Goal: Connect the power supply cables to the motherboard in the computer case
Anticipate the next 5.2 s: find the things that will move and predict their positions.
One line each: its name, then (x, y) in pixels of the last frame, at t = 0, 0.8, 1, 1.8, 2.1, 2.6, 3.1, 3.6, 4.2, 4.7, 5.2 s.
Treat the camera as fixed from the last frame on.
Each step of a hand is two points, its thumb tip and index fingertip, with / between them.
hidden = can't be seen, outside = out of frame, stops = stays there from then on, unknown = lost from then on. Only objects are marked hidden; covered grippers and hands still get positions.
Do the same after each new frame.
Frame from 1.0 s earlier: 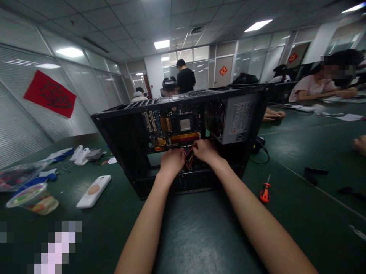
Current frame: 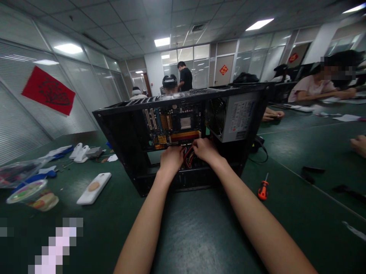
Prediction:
left hand: (182, 151)/(183, 152) (182, 151)/(182, 152) (184, 151)/(182, 152) (186, 151)/(186, 152) (186, 153)/(186, 151) (190, 157)/(187, 152) (191, 156)/(188, 154) (191, 155)/(192, 148) (191, 155)/(189, 147) stops

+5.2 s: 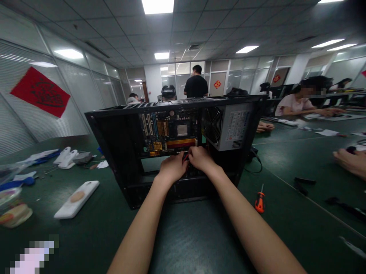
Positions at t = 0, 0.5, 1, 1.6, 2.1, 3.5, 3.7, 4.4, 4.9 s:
black open computer case: (176, 148) (176, 148) (176, 148) (176, 148) (175, 160) (180, 162) (180, 162) (179, 158) (174, 162)
multicolored power cable bundle with connector: (186, 158) (186, 157) (186, 159) (187, 166) stops
left hand: (187, 161)/(184, 155) (187, 159)/(185, 154) (187, 161)/(183, 154) (180, 161)/(172, 169) (183, 181)/(164, 183) (179, 185)/(166, 184) (179, 185)/(166, 185) (177, 184)/(167, 186) (175, 183)/(167, 184)
right hand: (190, 154)/(189, 155) (190, 155)/(189, 155) (190, 153)/(189, 155) (194, 158)/(201, 164) (190, 179)/(208, 176) (191, 183)/(208, 178) (192, 183)/(207, 179) (193, 182)/(206, 176) (192, 181)/(204, 176)

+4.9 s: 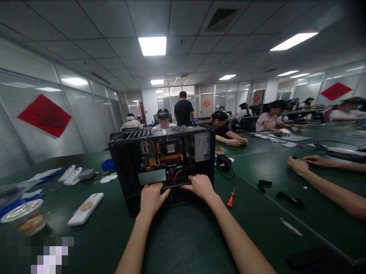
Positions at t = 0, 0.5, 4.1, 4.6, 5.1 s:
black open computer case: (165, 167) (166, 169) hidden hidden (165, 176)

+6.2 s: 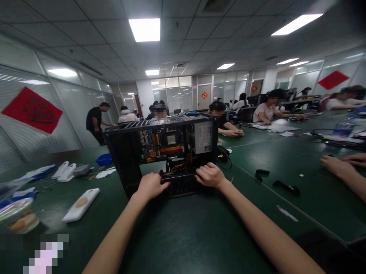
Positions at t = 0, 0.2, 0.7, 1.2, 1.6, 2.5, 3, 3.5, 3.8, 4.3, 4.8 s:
multicolored power cable bundle with connector: (180, 165) (180, 165) (180, 165) (180, 165) (180, 165) (159, 153) (161, 160) (163, 159) (163, 161) (166, 162) (168, 149)
left hand: (168, 180)/(159, 182) (167, 181)/(158, 183) (167, 183)/(159, 183) (167, 182)/(159, 184) (167, 182)/(160, 185) (162, 166)/(163, 152) (163, 167)/(167, 152) (164, 165)/(168, 147) (162, 166)/(169, 152) (162, 170)/(171, 154) (163, 160)/(162, 137)
right hand: (195, 172)/(198, 171) (193, 173)/(199, 173) (193, 174)/(198, 174) (194, 174)/(198, 174) (192, 175)/(196, 175) (161, 149)/(161, 154) (160, 163)/(169, 170) (162, 158)/(166, 165) (160, 160)/(165, 167) (162, 169)/(165, 170) (164, 156)/(164, 159)

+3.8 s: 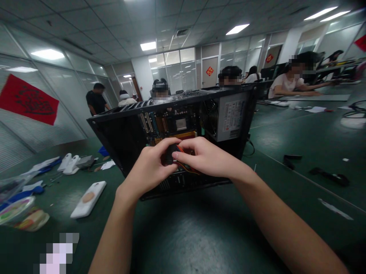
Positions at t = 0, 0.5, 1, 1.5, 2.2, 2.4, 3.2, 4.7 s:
multicolored power cable bundle with connector: (177, 158) (180, 158) (184, 141) (184, 144) (186, 151) (179, 148) (185, 155) (181, 156)
left hand: (174, 163)/(182, 144) (174, 167)/(185, 145) (176, 155)/(173, 124) (169, 148)/(169, 130) (171, 152)/(178, 143) (166, 146)/(169, 137) (178, 151)/(181, 149) (176, 149)/(176, 147)
right hand: (172, 156)/(179, 165) (175, 168)/(179, 169) (177, 151)/(178, 155) (172, 144)/(174, 150) (183, 132)/(174, 128) (185, 137)/(169, 122) (191, 150)/(190, 149) (187, 154)/(187, 152)

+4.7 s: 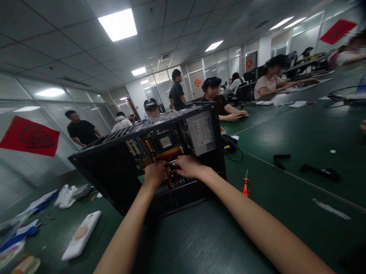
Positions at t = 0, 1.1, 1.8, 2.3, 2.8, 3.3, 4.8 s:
black open computer case: (159, 162) (159, 162) (159, 162) (159, 162) (159, 162) (157, 170) (158, 179)
left hand: (167, 168)/(167, 166) (167, 167)/(168, 166) (168, 167)/(170, 164) (169, 167)/(170, 165) (168, 165)/(169, 164) (156, 180)/(159, 188) (146, 175)/(149, 180)
right hand: (177, 172)/(178, 170) (177, 165)/(173, 163) (180, 164)/(176, 162) (180, 163)/(178, 164) (180, 162)/(179, 164) (192, 186)/(199, 181) (168, 234)/(168, 222)

